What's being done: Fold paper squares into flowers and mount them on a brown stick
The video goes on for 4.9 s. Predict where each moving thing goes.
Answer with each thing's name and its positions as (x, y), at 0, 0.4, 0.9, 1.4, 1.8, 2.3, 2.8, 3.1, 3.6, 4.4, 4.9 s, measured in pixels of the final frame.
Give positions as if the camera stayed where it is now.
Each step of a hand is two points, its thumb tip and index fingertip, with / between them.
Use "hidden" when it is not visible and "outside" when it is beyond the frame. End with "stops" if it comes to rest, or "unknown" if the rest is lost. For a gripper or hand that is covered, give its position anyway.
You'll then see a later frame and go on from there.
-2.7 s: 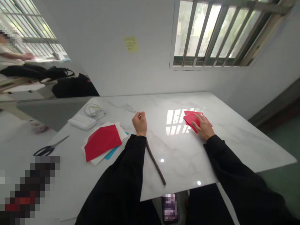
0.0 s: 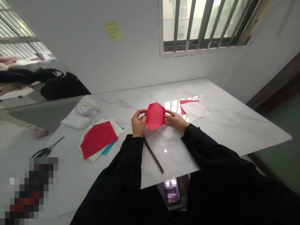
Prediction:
red paper square: (156, 116) (156, 115) (158, 116) (159, 118) (159, 119) (162, 115) (167, 111) (167, 111) (166, 111) (163, 113) (160, 112)
left hand: (147, 115)/(147, 112) (151, 113)/(148, 109) (155, 115)/(153, 111) (159, 120)/(156, 113) (159, 120)/(156, 113) (157, 117)/(155, 110) (163, 121)/(161, 119) (163, 120)/(160, 119) (164, 121)/(160, 121) (164, 121)/(163, 116) (162, 119)/(160, 115)
right hand: (164, 116)/(161, 111) (163, 117)/(162, 113) (163, 117)/(161, 115) (162, 117)/(162, 117) (161, 118)/(160, 117) (162, 115)/(163, 116) (166, 111)/(167, 112) (165, 112)/(166, 114) (164, 114)/(166, 116) (162, 115)/(164, 119) (163, 113)/(162, 117)

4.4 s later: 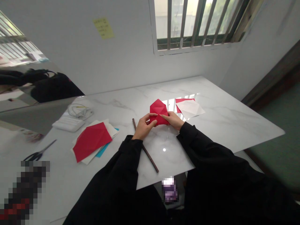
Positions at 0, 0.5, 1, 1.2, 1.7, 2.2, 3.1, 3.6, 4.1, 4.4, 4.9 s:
red paper square: (158, 112) (155, 112) (153, 111) (154, 110) (155, 108) (157, 107) (154, 112) (156, 114) (155, 114) (156, 116) (154, 117)
left hand: (159, 121)/(158, 116) (157, 118)/(155, 115) (154, 116)/(144, 108) (150, 113)/(148, 113) (152, 114)/(149, 114) (150, 114)/(146, 113) (152, 115)/(149, 114) (156, 119)/(151, 114) (155, 121)/(151, 113) (155, 121)/(153, 111) (150, 118)/(144, 106)
right hand: (157, 115)/(160, 118) (158, 113)/(157, 117) (157, 118)/(158, 118) (157, 117)/(159, 119) (158, 114)/(161, 117) (158, 113)/(160, 117) (156, 118)/(159, 121) (156, 118)/(158, 118) (156, 119)/(157, 118) (157, 115)/(158, 114) (163, 106)/(161, 109)

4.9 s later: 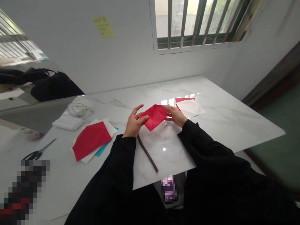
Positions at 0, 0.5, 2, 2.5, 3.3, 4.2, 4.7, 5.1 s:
red paper square: (154, 116) (163, 133) (160, 117) (157, 116) (160, 127) (159, 123) stops
left hand: (151, 117)/(144, 105) (157, 130)/(158, 112) (157, 119)/(157, 113) (155, 119)/(152, 112) (157, 136)/(158, 131) (156, 132)/(156, 134) (155, 131)/(155, 131) (159, 127)/(156, 115)
right hand: (163, 105)/(161, 108) (162, 123)/(160, 122) (159, 111)/(159, 111) (162, 121)/(154, 110) (167, 131)/(161, 126) (169, 128)/(167, 129) (169, 127)/(167, 126) (169, 126)/(168, 126)

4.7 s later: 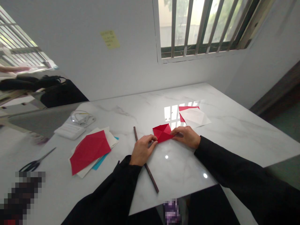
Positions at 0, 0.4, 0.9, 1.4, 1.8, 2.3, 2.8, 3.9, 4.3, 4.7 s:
left hand: (157, 142)/(157, 142) (161, 139)/(158, 125) (162, 138)/(161, 130) (163, 139)/(163, 136) (157, 132)/(155, 127) (161, 131)/(158, 127) (163, 133)/(163, 125) (160, 130)/(160, 126) (161, 130)/(162, 129) (161, 130)/(161, 128)
right hand: (173, 138)/(170, 137) (172, 137)/(171, 137) (172, 137)/(167, 132) (171, 138)/(165, 138) (169, 139)/(165, 139) (170, 138)/(165, 138) (168, 135)/(169, 120) (162, 125)/(161, 118) stops

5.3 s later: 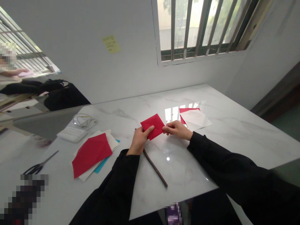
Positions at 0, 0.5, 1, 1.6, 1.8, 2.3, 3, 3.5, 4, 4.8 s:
red paper square: (153, 126) (161, 133) (161, 131) (162, 129) (161, 129) (160, 131) (152, 124) (153, 125) stops
left hand: (156, 126)/(154, 126) (163, 133)/(162, 131) (162, 130)/(162, 129) (160, 129)/(160, 127) (161, 129)/(160, 127) (162, 131)/(161, 130) (153, 125)/(151, 126) (154, 126)/(151, 127) stops
right hand: (161, 128)/(164, 134) (165, 122)/(168, 130) (160, 132)/(160, 132) (161, 131)/(162, 131) (161, 131)/(161, 131) (160, 133)/(160, 132) (171, 122)/(170, 120) (173, 122)/(171, 121) (174, 123)/(172, 122) (171, 123)/(170, 123)

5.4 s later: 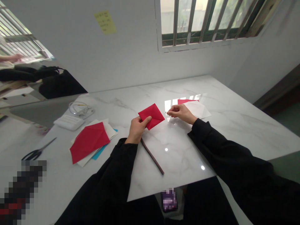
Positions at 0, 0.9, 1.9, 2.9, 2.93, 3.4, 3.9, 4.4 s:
red paper square: (151, 116) (154, 118) (158, 122) (158, 121) (158, 121) (158, 121) stops
tiny metal fastener: (166, 113) (167, 112) (157, 122) (157, 120) (157, 120) (157, 120) hidden hidden
left hand: (153, 116)/(151, 117) (155, 118)/(153, 118) (159, 121)/(158, 120) (158, 119)/(158, 120) (159, 120)/(158, 120) (160, 122)/(159, 119) (160, 119)/(159, 118) (160, 118)/(158, 117)
right hand: (166, 114)/(170, 114) (168, 110)/(169, 110) (160, 122)/(160, 123) (160, 120)/(160, 122) (160, 120)/(160, 122) (159, 121)/(160, 122) (158, 119)/(159, 117) (158, 119)/(158, 114)

